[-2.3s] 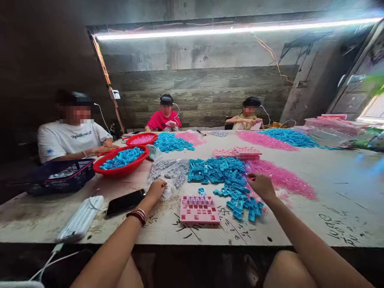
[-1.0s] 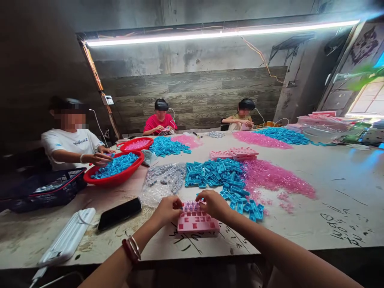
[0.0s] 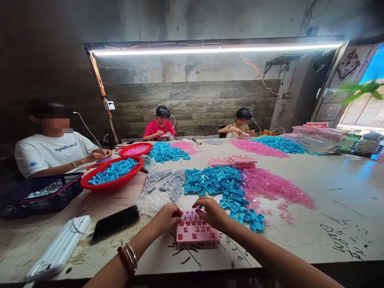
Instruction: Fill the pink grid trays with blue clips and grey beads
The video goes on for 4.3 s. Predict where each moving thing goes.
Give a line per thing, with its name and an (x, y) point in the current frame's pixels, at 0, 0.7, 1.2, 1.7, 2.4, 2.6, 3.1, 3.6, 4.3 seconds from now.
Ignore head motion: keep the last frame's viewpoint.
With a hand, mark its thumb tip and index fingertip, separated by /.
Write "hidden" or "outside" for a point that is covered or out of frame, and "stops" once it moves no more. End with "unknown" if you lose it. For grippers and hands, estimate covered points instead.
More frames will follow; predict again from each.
right hand: (199, 210)/(192, 209) (183, 219)/(179, 216) (182, 219)/(179, 218) (182, 219)/(179, 217) (183, 218)/(178, 219) (183, 218)/(177, 219) (182, 217)/(178, 218) (183, 217)/(179, 218) (184, 218)/(181, 219)

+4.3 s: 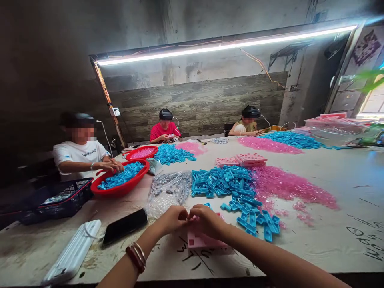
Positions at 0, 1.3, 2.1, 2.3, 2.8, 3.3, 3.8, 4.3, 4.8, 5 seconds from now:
left hand: (193, 221)/(187, 224) (189, 222)/(187, 224) (188, 224)/(187, 225) (187, 223)/(188, 225) (187, 223)/(187, 228) (189, 223)/(190, 220) (190, 218)/(192, 220) stops
right hand: (192, 221)/(190, 223) (192, 222)/(186, 224) (191, 222)/(190, 224) (191, 221)/(191, 224) (192, 222)/(190, 224) (201, 227)/(197, 212) (202, 224)/(201, 216) (202, 223)/(203, 217) (198, 216)/(192, 220) (198, 220)/(193, 222)

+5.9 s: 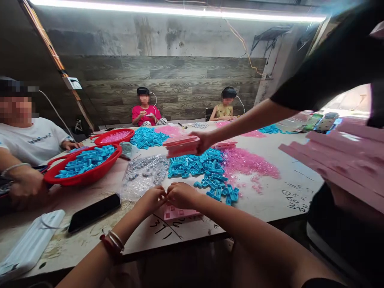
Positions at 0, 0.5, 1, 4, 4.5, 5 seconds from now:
right hand: (170, 201)/(171, 201) (169, 202)/(168, 202) (168, 201)/(171, 203) (230, 172)/(228, 170) stops

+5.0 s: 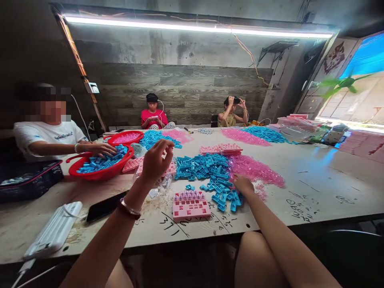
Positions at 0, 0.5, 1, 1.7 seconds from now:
left hand: (168, 154)/(170, 146) (143, 175)/(150, 167) (146, 170)/(150, 165) (146, 172)/(150, 164)

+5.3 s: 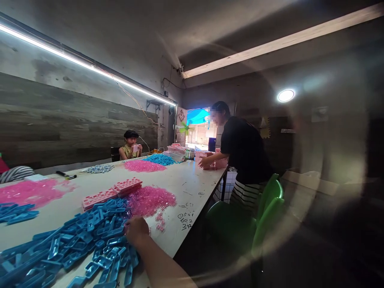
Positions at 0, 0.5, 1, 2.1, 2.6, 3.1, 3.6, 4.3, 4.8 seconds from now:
right hand: (128, 232)/(125, 226) (120, 231)/(112, 229) (73, 280)/(62, 283) outside outside outside outside outside outside

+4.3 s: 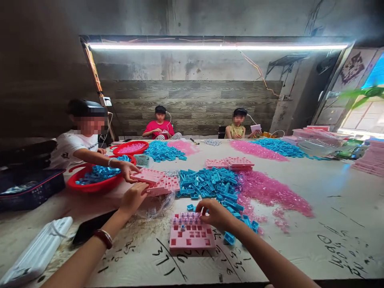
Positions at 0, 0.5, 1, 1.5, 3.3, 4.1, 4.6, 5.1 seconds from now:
empty pink grid trays: (162, 184) (162, 184) (162, 184) (162, 184) (170, 182) (223, 162) stops
left hand: (147, 191)/(152, 187) (156, 198)/(157, 199) (158, 216)/(164, 214) (161, 218)/(165, 215) (144, 191)/(146, 185) (154, 193)/(153, 190) (170, 196)/(167, 194) (176, 222)/(180, 222)
right hand: (205, 216)/(198, 214) (205, 216)/(199, 215) (203, 216)/(196, 216) (203, 217)/(195, 216) (181, 174)/(182, 180) (222, 162)/(221, 166) unknown

